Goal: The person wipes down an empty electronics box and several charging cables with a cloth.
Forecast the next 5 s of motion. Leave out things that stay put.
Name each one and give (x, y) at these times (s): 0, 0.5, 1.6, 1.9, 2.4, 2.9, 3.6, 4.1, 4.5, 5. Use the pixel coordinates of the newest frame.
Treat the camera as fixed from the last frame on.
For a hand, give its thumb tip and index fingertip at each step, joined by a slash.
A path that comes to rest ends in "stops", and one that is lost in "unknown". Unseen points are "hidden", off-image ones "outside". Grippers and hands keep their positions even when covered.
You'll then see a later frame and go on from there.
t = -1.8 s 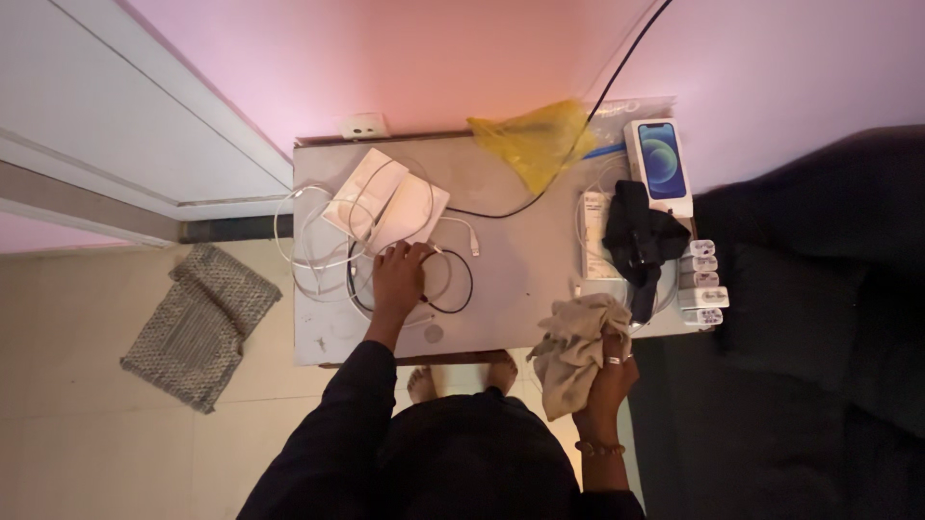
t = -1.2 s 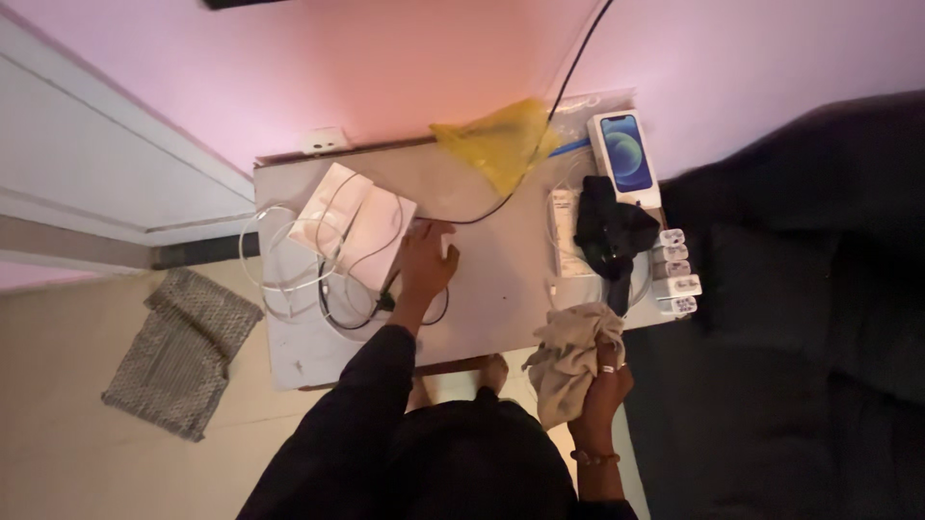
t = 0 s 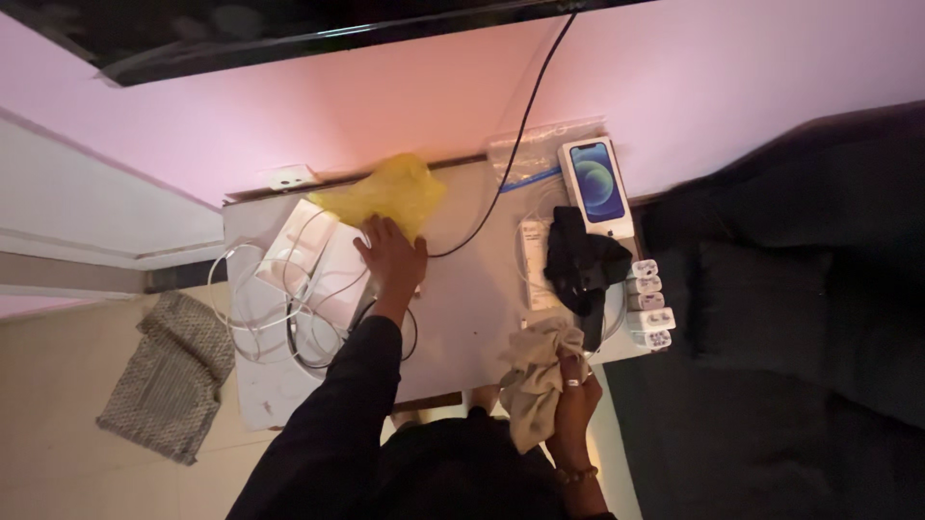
beige cloth: (535, 378) (556, 388) (537, 369) (529, 377) (515, 392) (526, 393) (574, 407) (566, 397) stops
yellow plastic bag: (387, 196) (368, 190) stops
clear zip bag with blue seal: (529, 155) (522, 148) (469, 170) (469, 183) (450, 212) (443, 224) (409, 227) (416, 218) (446, 215) (446, 215)
iPhone box with blue phone picture: (597, 185) (597, 185) (573, 181) (566, 183) (558, 186) (550, 179) (550, 179) (552, 174) (556, 179) (551, 172)
left hand: (422, 238)/(388, 215) (482, 176)/(488, 162) (422, 192)/(420, 178) (441, 209)/(432, 179) (413, 235)/(403, 215) (407, 250)/(371, 248) (479, 200)/(474, 192) (489, 189)/(482, 172) (536, 194)/(517, 216) (520, 167)/(470, 184)
right hand: (570, 352)/(552, 349) (592, 372)/(576, 368) (568, 344)/(554, 344) (559, 356)/(546, 347) (544, 365)/(532, 359) (553, 366)/(540, 360) (606, 385)/(593, 378) (598, 375)/(588, 367) (598, 367)/(583, 362) (604, 374)/(591, 365)

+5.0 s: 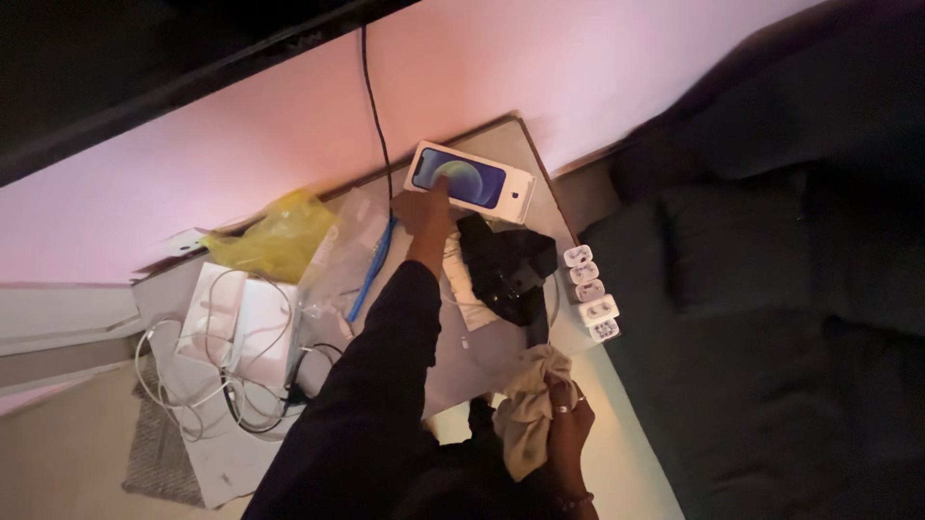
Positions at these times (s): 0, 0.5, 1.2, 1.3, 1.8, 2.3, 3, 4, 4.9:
beige cloth: (528, 407) (528, 410) (529, 421) (530, 425) (529, 431) (527, 430) (523, 433) (516, 426) (494, 387)
clear zip bag with blue seal: (347, 260) (347, 260) (347, 260) (347, 260) (347, 260) (347, 260) (347, 260) (347, 260) (365, 270)
iPhone box with blue phone picture: (468, 182) (474, 179) (492, 193) (494, 193) (494, 179) (498, 183) (496, 177) (511, 166) (520, 173)
left hand: (446, 178)/(403, 204) (441, 171)/(406, 173) (457, 198)/(434, 218) (458, 195)/(438, 211) (456, 172)/(452, 173) (477, 187)/(437, 153) (521, 228)/(530, 169) (523, 223)/(503, 161) (351, 312)/(340, 295)
right hand: (558, 383)/(549, 374) (553, 381)/(546, 377) (559, 398)/(549, 387) (561, 399)/(550, 389) (563, 408)/(551, 398) (565, 411)/(555, 401) (556, 410)/(547, 400) (548, 402)/(539, 390) (520, 360)/(506, 353)

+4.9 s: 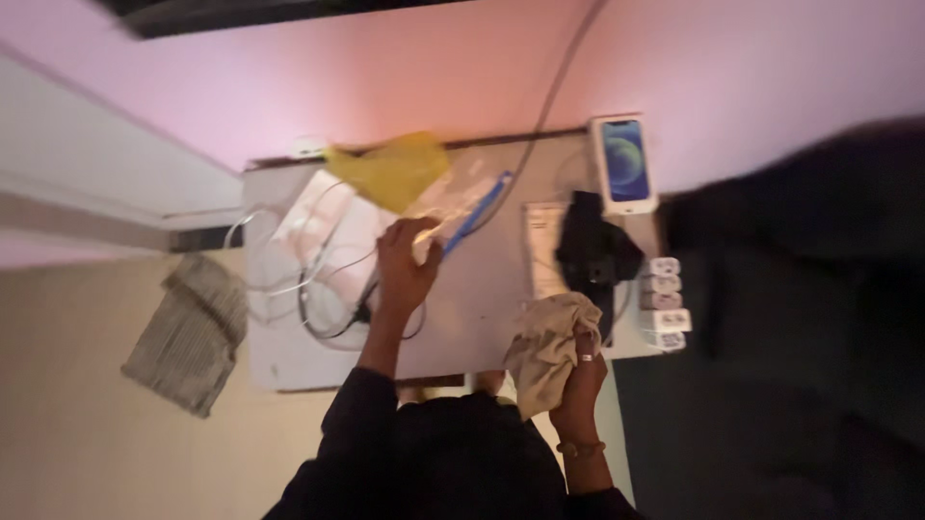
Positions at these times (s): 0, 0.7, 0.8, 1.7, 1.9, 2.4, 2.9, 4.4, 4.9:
beige cloth: (549, 350) (440, 336) (436, 339) (439, 371) (436, 362) (438, 339) (422, 366) (501, 487) (527, 428)
black power cord: (415, 326) (415, 326) (415, 326) (406, 295) (393, 295) (359, 296) (352, 312) (424, 337) (448, 318)
plain white box half: (354, 248) (354, 248) (354, 248) (354, 248) (354, 248) (354, 248) (354, 248) (383, 234) (333, 214)
left hand: (436, 243)/(433, 224) (346, 325)/(333, 299) (350, 332)/(335, 302) (368, 328)/(366, 317) (358, 312)/(355, 308) (339, 311)/(339, 307) (324, 319)/(329, 310) (409, 287)/(343, 252) (351, 268)/(295, 245)
right hand: (584, 328)/(565, 322) (442, 348)/(450, 317) (452, 334)/(450, 318) (464, 371)/(458, 364) (460, 359)/(457, 347) (447, 316)/(443, 300) (414, 330)/(412, 304) (514, 461)/(502, 405) (542, 404)/(539, 376)

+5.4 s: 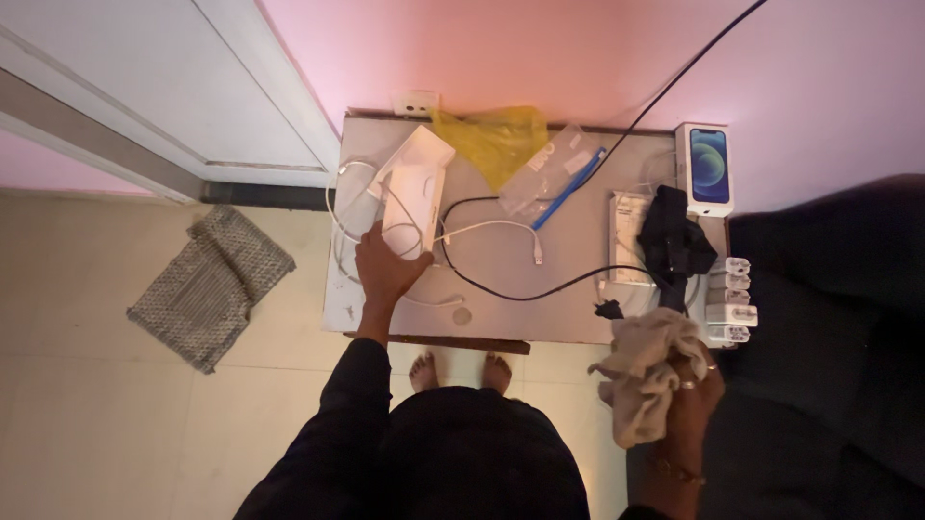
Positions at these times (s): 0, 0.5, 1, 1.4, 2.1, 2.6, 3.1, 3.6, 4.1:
beige cloth: (646, 373) (733, 418) (732, 483) (729, 479) (789, 519) (729, 460) (654, 229) (612, 168) (607, 153)
clear zip bag with blue seal: (554, 176) (554, 176) (571, 179) (539, 169) (502, 181) (502, 181) (502, 181) (502, 181) (486, 213)
black power cord: (535, 298) (535, 326) (561, 340) (548, 338) (552, 341) (544, 337) (526, 299) (528, 289) (535, 291)
plain white box half: (413, 209) (416, 219) (410, 220) (410, 220) (410, 220) (410, 220) (410, 220) (410, 220) (404, 226)
thick white charging cable: (448, 235) (448, 235) (448, 235) (448, 235) (448, 240) (453, 227) (355, 244) (351, 240) (343, 242)
left hand: (428, 257)/(376, 222) (440, 274)/(376, 226) (549, 228)/(534, 206) (498, 186)/(495, 180) (510, 253)/(515, 255) (464, 207)/(471, 203) (484, 253)/(485, 235) (478, 252)/(471, 221) (454, 264)/(444, 261)
right hand: (676, 351)/(674, 343) (771, 415)/(767, 412) (761, 442)/(757, 439) (762, 453)/(756, 449) (808, 474)/(801, 470) (763, 447)/(757, 439) (684, 199)/(689, 175) (637, 147)/(631, 136) (637, 168)/(635, 163)

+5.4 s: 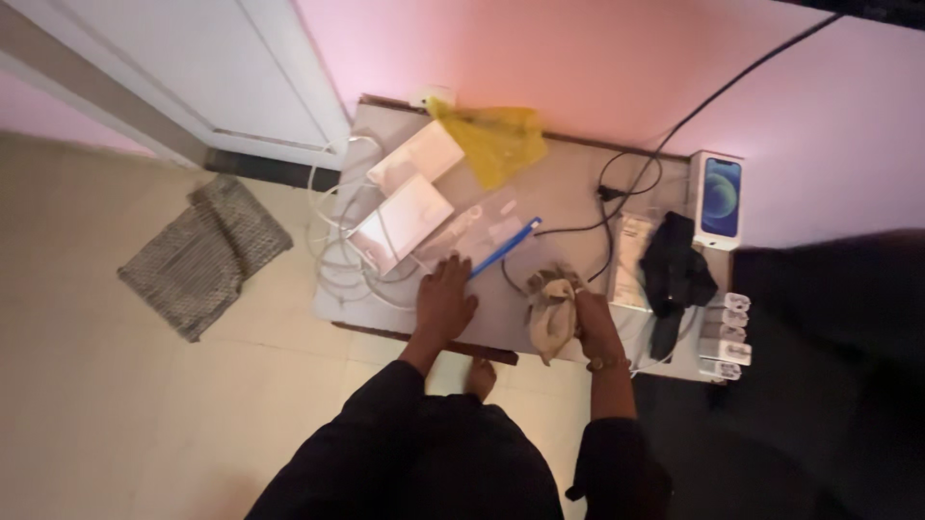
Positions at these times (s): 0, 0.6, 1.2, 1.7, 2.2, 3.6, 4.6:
beige cloth: (552, 311) (515, 291) (498, 302) (508, 307) (522, 298) (507, 291) (474, 309)
thin grey-beige charging cable: (387, 234) (380, 239) (393, 242) (399, 243) (377, 173) (363, 90) (558, 140)
left hand: (473, 300)/(465, 259) (416, 282)/(421, 259) (400, 275)/(397, 264) (406, 276)/(404, 265) (374, 199)/(381, 182) outside outside/(416, 44)
right hand: (575, 288)/(560, 301) (541, 292)/(547, 271) (533, 311)/(527, 301) (525, 325)/(534, 322) (523, 327)/(541, 316) (536, 298)/(532, 286) (493, 286)/(575, 235)

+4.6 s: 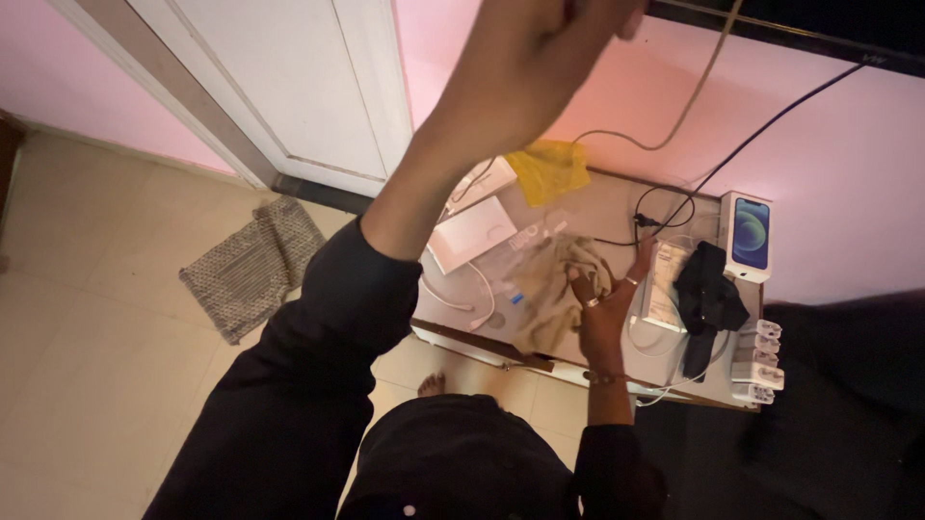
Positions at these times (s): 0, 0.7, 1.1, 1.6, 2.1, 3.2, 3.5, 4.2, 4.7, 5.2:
beige cloth: (552, 289) (631, 360) (631, 334) (675, 353) (666, 340) (551, 435) (634, 484) (720, 479) (608, 476) (649, 434)
thin grey-beige charging cable: (694, 94) (722, 146) (579, 248) (632, 282) hidden (450, 429) (516, 499) (553, 479) outside (565, 423)
left hand: outside/(618, 27) (661, 160)/(700, 151) (577, 250)/(590, 219) (635, 304)/(636, 303) (623, 388)/(612, 379) (482, 513)/(488, 490) outside/(453, 518) (486, 477)/(459, 490) (538, 432)/(581, 427) (561, 455)/(584, 427)
right hand: (573, 268)/(645, 230) (642, 372)/(678, 261) (677, 325)/(716, 254) (697, 357)/(709, 299) (698, 367)/(682, 323) (568, 434)/(553, 413) (649, 465)/(635, 437) (737, 481)/(726, 451) (651, 458)/(643, 431) (662, 446)/(660, 418)

